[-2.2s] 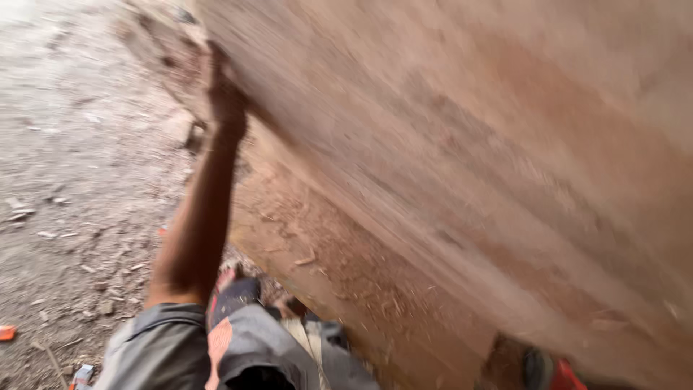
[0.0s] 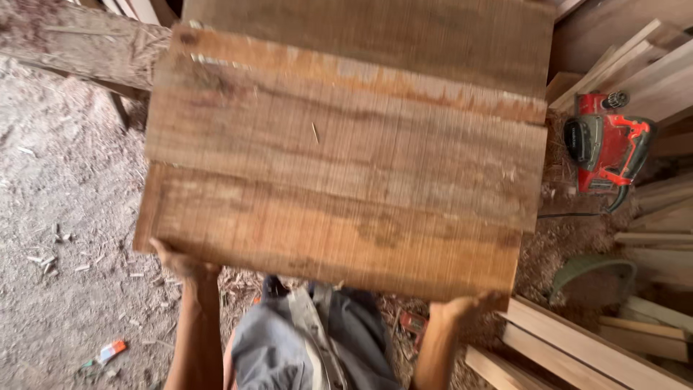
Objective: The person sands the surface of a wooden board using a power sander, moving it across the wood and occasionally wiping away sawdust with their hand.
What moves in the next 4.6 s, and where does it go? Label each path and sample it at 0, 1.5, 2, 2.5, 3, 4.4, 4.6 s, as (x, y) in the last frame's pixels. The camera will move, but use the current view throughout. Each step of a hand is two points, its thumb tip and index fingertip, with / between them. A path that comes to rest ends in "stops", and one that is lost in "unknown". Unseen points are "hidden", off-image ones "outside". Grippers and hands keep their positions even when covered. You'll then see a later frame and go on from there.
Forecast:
wooden panel of glued planks: (352, 130) (335, 100) stops
red electric planer: (609, 146) (609, 146) (609, 146) (609, 146) (597, 219) (476, 209) (528, 222)
thin wooden stick: hidden hidden hidden (166, 188) (236, 202) (236, 241) (389, 274)
left hand: (165, 237)/(165, 231) (134, 126)/(136, 124) (96, 70)/(106, 77) (200, 175)/(174, 174) (269, 185)/(246, 183) (225, 222)/(232, 229) (388, 283)/(390, 272)
right hand: (498, 296)/(488, 274) (316, 164)/(331, 150) (366, 183)/(373, 176) (622, 203)/(641, 210) (644, 209)/(623, 210) (496, 197)/(476, 212) (579, 211)/(553, 223)

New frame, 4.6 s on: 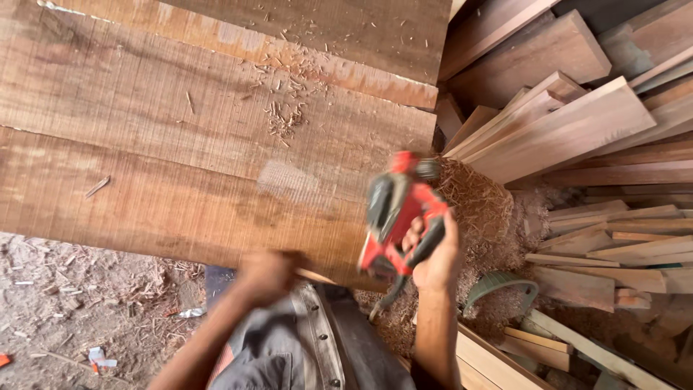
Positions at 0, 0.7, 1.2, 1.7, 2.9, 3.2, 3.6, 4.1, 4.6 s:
red electric planer: (403, 217) (435, 143) (438, 92) (349, 48) (124, 3) outside (54, 1) outside outside
thin wooden stick: (295, 271) (245, 286) (317, 251) (335, 250) (206, 220) (203, 221) (187, 224) (188, 222) (202, 229)
left hand: (292, 280)/(297, 269) (258, 283)/(253, 283) (330, 265)/(327, 252) (342, 270)/(340, 254) (219, 225)/(213, 217) (219, 226)/(210, 219) (218, 225)/(211, 228) (221, 223)/(214, 227) (217, 237)/(211, 233)
right hand: (452, 211)/(431, 221) (469, 136)/(453, 157) (468, 70)/(464, 92) (372, 32)/(382, 58) outside/(172, 6) outside outside outside outside

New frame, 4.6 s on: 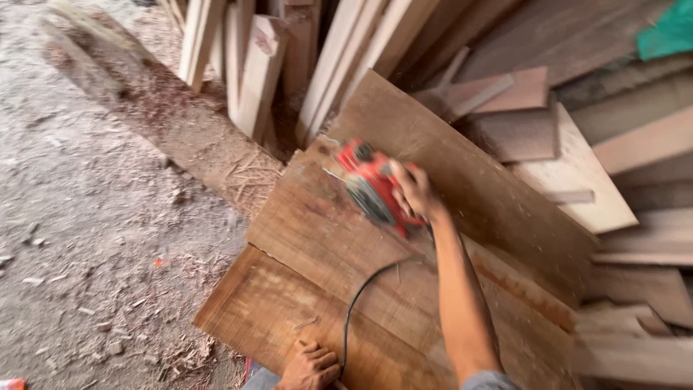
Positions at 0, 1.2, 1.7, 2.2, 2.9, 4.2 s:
red electric planer: (379, 190) outside (239, 383) (234, 371) (274, 346) (299, 312)
thin wooden stick: (319, 364) outside (203, 272) (196, 176) hidden hidden
left hand: (332, 381)/(327, 374) outside (203, 274)/(226, 263) (203, 179)/(213, 183) (272, 123)/(274, 131) (321, 109)/(324, 116)
right hand: (395, 165)/(389, 182) outside outside outside (276, 378)/(264, 377) (306, 343)/(298, 341)

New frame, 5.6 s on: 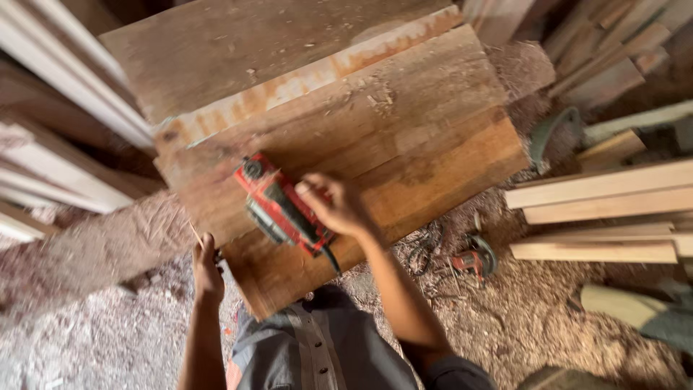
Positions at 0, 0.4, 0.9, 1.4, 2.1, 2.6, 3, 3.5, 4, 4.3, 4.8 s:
wooden panel of glued planks: (319, 119) (316, 109) (326, 117) (339, 125) (335, 129) (347, 127) (364, 113) (359, 114) stops
red electric planer: (281, 206) (276, 189) (276, 189) (276, 189) (276, 189) (276, 189) (296, 198) (292, 219) (249, 255) (239, 224) (220, 176)
thin wooden stick: (199, 238) (195, 231) (189, 222) hidden hidden hidden (191, 180) (209, 323) (230, 305) (235, 294) (253, 284)
left hand: (208, 241)/(211, 238) (225, 222)/(238, 218) (198, 208)/(199, 218) (184, 142)/(209, 163) (178, 156)/(192, 173) (188, 153)/(193, 157) (205, 179)/(209, 185) (209, 321)/(220, 324) (228, 307)/(237, 300) (247, 296)/(240, 282) (262, 298)/(250, 285)
right hand: (305, 190)/(305, 181) (500, 101)/(497, 102) (493, 114)/(489, 122) (482, 143)/(488, 149) (484, 138)/(485, 142) (491, 152)/(493, 152) (307, 183)/(307, 176) (285, 210)/(295, 235) (225, 259)/(230, 252) (207, 218)/(223, 213) (186, 159)/(192, 167)

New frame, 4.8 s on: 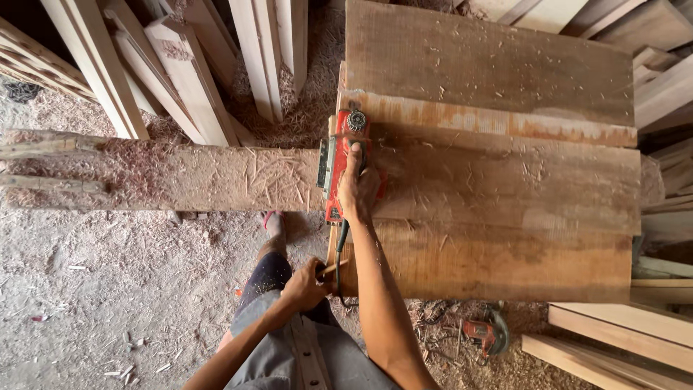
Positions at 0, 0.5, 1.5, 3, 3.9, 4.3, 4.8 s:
red electric planer: (349, 165) (351, 142) (367, 42) (350, 195) (376, 304) (368, 220) (374, 149)
thin wooden stick: (328, 270) (312, 282) (307, 288) (273, 302) (311, 251) (323, 248) (331, 251)
left hand: (335, 287)/(323, 269) (333, 289)/(323, 272) (335, 297)/(328, 273) (292, 300)/(291, 291) (315, 254)/(318, 249) (325, 251)/(328, 254) (336, 249)/(331, 248)
right hand: (356, 147)/(343, 151) (361, 111)/(347, 116) outside/(373, 19) (364, 198)/(350, 221) (398, 334)/(377, 333) (391, 222)/(374, 250) (397, 121)/(381, 159)

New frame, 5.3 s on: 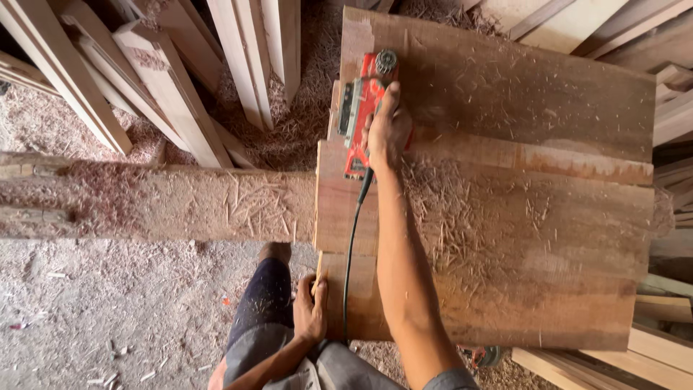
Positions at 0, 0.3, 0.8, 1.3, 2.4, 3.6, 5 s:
red electric planer: (369, 114) (379, 49) (375, 38) (363, 157) outside (402, 70) (379, 311)
thin wooden stick: (316, 282) (317, 284) (316, 289) (297, 294) (284, 279) (312, 282) (305, 280)
left hand: (322, 283)/(316, 277) (322, 284)/(316, 276) (321, 288)/(314, 280) (298, 291)/(307, 287) (291, 284)/(307, 280) (318, 284)/(314, 287) (307, 285)/(304, 282)
right hand: (396, 83)/(377, 112) (409, 8)/(390, 49) outside/(385, 37) (380, 138)/(365, 168) outside (434, 31)/(410, 71) (396, 320)/(369, 318)

